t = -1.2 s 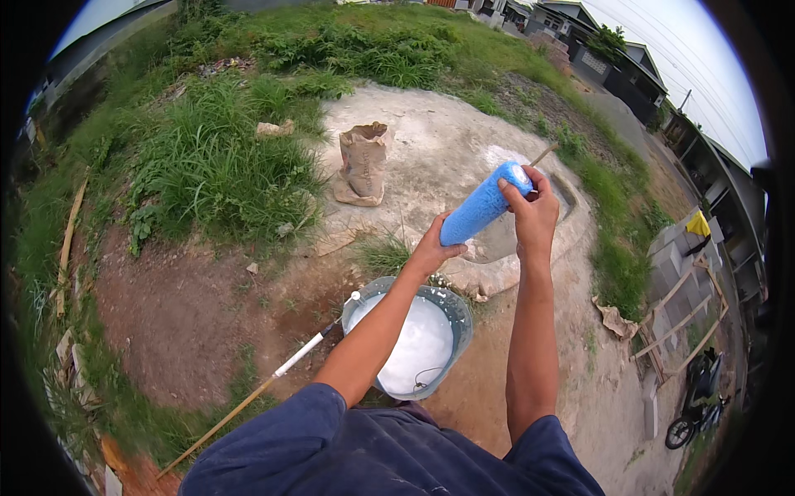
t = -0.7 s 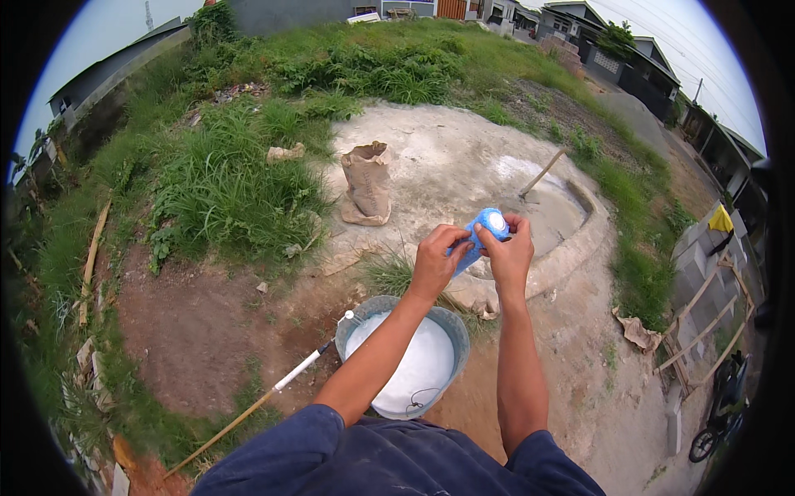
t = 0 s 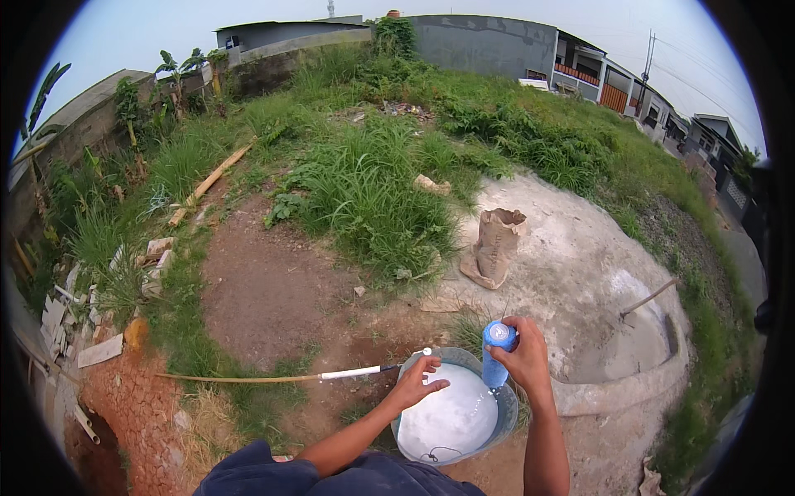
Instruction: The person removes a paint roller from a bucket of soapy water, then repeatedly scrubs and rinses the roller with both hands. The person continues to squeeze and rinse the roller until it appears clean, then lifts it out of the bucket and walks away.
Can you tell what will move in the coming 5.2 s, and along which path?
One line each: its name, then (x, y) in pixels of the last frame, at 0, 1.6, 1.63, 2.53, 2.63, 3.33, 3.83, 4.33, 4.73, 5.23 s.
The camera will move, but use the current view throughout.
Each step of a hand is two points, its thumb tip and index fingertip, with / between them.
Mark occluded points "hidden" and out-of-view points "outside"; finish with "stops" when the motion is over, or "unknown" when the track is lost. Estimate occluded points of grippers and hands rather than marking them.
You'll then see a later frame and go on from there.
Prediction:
blue paint roller sleeve: (497, 355) (236, 428) (228, 425) (205, 416) (210, 424) (190, 412) (205, 419) (207, 431) (180, 417) (200, 435)
left hand: (449, 383)/(437, 362) (217, 412)/(221, 411) (210, 411)/(215, 410) (200, 407)/(207, 406) (202, 412)/(209, 411) (172, 414)/(183, 391) (199, 408)/(207, 407) (179, 422)/(187, 413) (179, 417)/(189, 413) (186, 423)/(195, 420)
right hand: (492, 347)/(506, 326) (239, 438)/(244, 441) (236, 436)/(239, 440) (224, 426)/(216, 409) (226, 436)/(224, 419) (202, 414)/(212, 417) (220, 429)/(219, 419) (204, 436)/(210, 450) (207, 428)/(197, 410) (203, 447)/(213, 446)

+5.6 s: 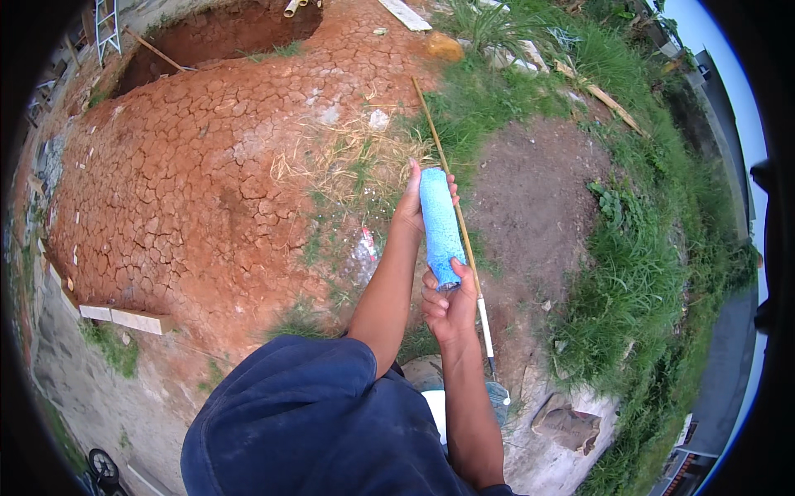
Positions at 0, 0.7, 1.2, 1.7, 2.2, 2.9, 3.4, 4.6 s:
blue paint roller sleeve: (441, 228) (454, 214) (443, 232) (451, 241) (496, 189) (484, 197) (487, 210) (476, 223)
left hand: (411, 161)/(443, 172) (465, 216)/(466, 218) (443, 186)/(446, 190) (441, 184)/(450, 198) (497, 223)/(502, 172) (500, 176)/(491, 152) (491, 157)/(497, 159) (424, 141)/(456, 149)
right hand: (453, 260)/(440, 268) (453, 248)/(456, 248) (458, 253)/(440, 266) (447, 265)/(454, 267) (497, 194)/(525, 188) (463, 218)/(493, 192) (472, 235)/(500, 215) (459, 244)/(484, 227)

